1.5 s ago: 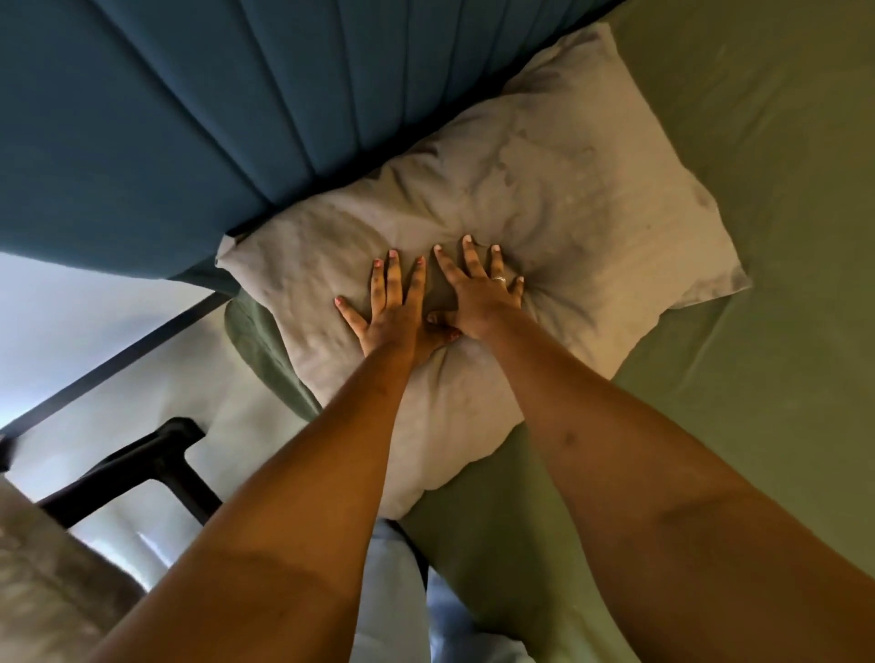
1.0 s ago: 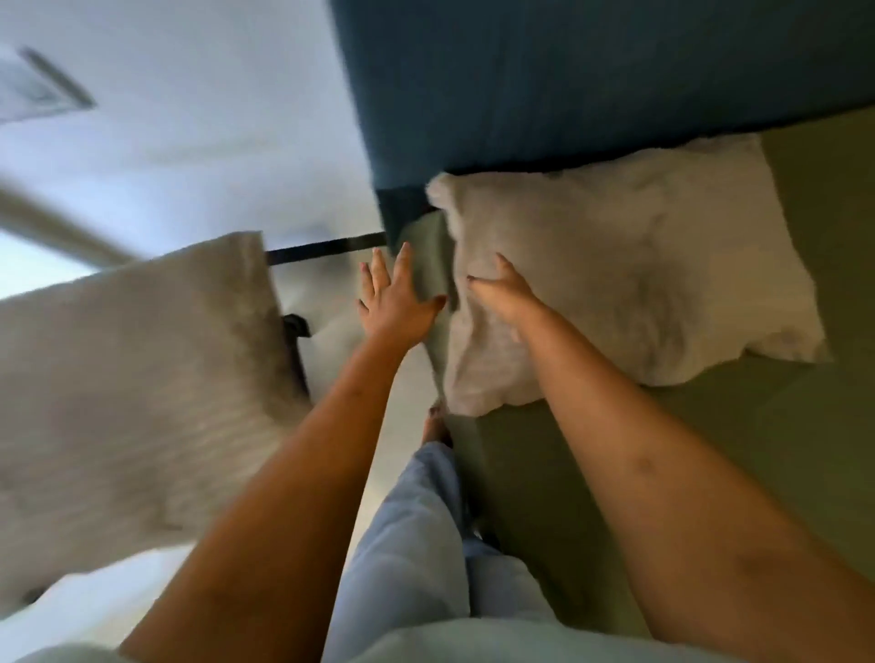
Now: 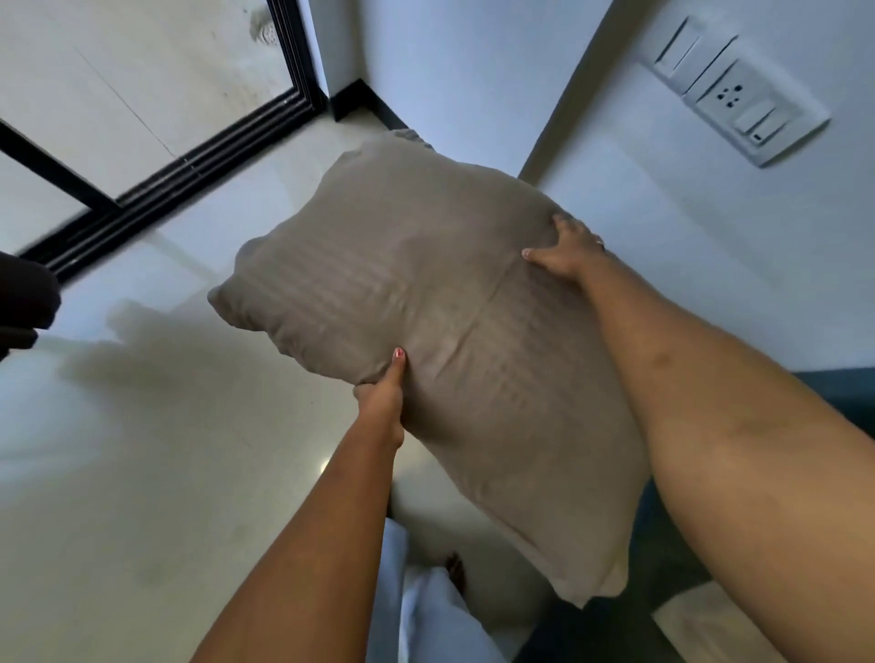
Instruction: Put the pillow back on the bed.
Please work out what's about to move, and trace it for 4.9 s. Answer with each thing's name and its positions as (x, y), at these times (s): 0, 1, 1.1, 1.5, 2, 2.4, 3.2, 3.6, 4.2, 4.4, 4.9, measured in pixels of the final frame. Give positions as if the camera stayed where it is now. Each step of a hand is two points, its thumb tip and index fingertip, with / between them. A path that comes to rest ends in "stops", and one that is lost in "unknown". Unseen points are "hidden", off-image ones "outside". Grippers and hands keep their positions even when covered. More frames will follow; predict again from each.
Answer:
beige striped pillow: (458, 335) (582, 418) (609, 444) (630, 659) outside outside outside outside outside outside hidden
left hand: (401, 347)/(375, 376) (629, 297)/(553, 275) (790, 333)/(648, 275) outside unknown
right hand: (522, 249)/(562, 211) outside outside outside unknown

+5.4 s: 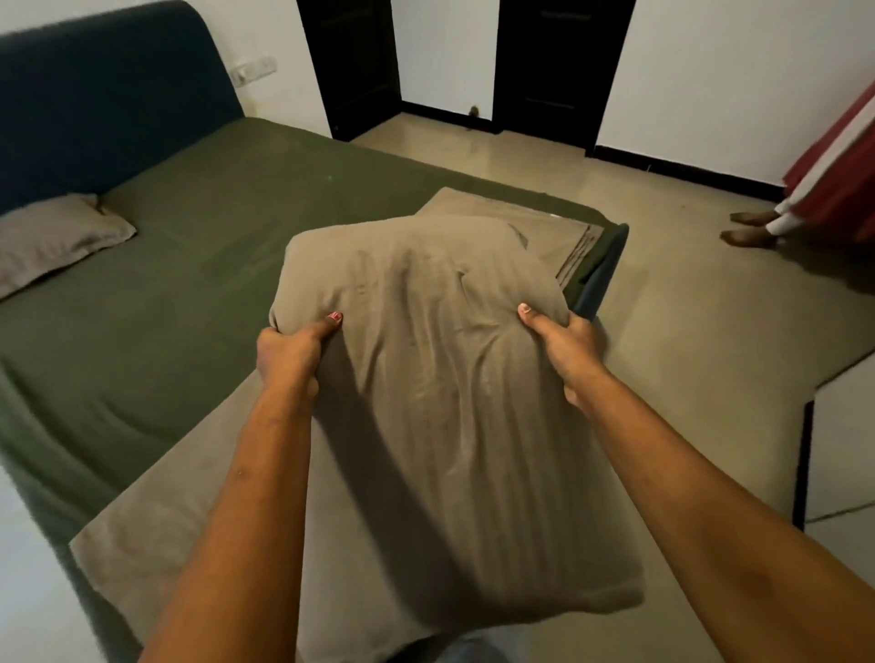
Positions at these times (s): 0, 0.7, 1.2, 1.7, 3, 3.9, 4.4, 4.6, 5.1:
beige striped pillow: (444, 417) (594, 229) (604, 163) (572, 114) (509, 88) (380, 55) (321, 61) (294, 60) (238, 64)
left hand: (337, 306)/(293, 322) (509, 174)/(474, 199) (531, 123)/(501, 152) (510, 80)/(489, 106) (488, 72)/(486, 103) (361, 46)/(366, 68) (296, 52)/(301, 72) (265, 51)/(271, 72) (211, 61)/(220, 76)
right hand: (524, 299)/(541, 301) (633, 145)/(628, 159) (621, 87)/(617, 98) (579, 52)/(575, 62) (473, 37)/(462, 48) (340, 11)/(333, 21) (279, 19)/(273, 31) (252, 20)/(247, 32) (188, 31)/(183, 41)

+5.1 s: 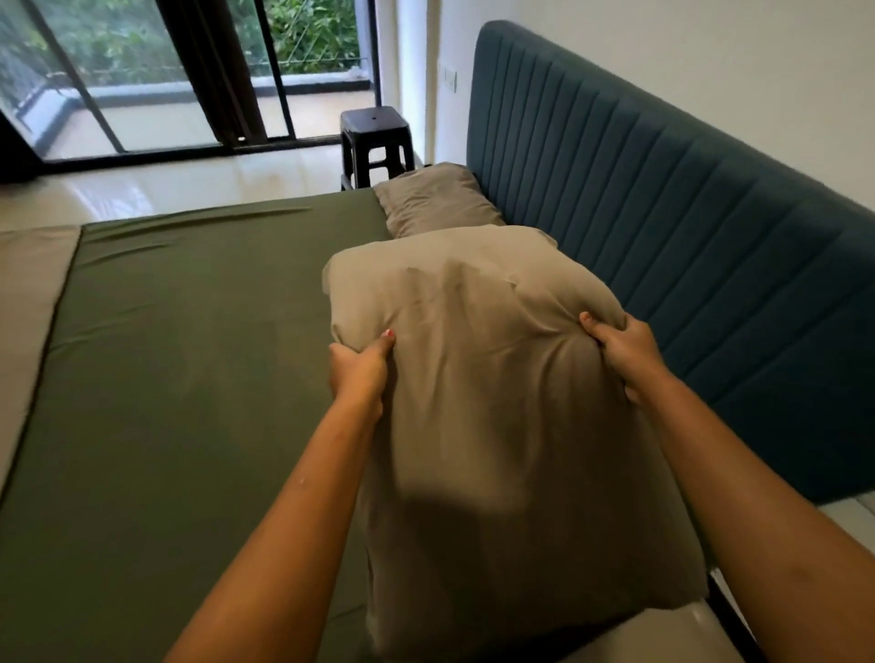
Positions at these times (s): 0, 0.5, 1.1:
beige striped pillow: (506, 431) (588, 356) (557, 382)
left hand: (388, 329)/(359, 345) (500, 320)/(465, 326) (550, 421)/(502, 386)
right hand: (580, 309)/(595, 310) (631, 282)/(652, 270) (544, 421)/(555, 379)

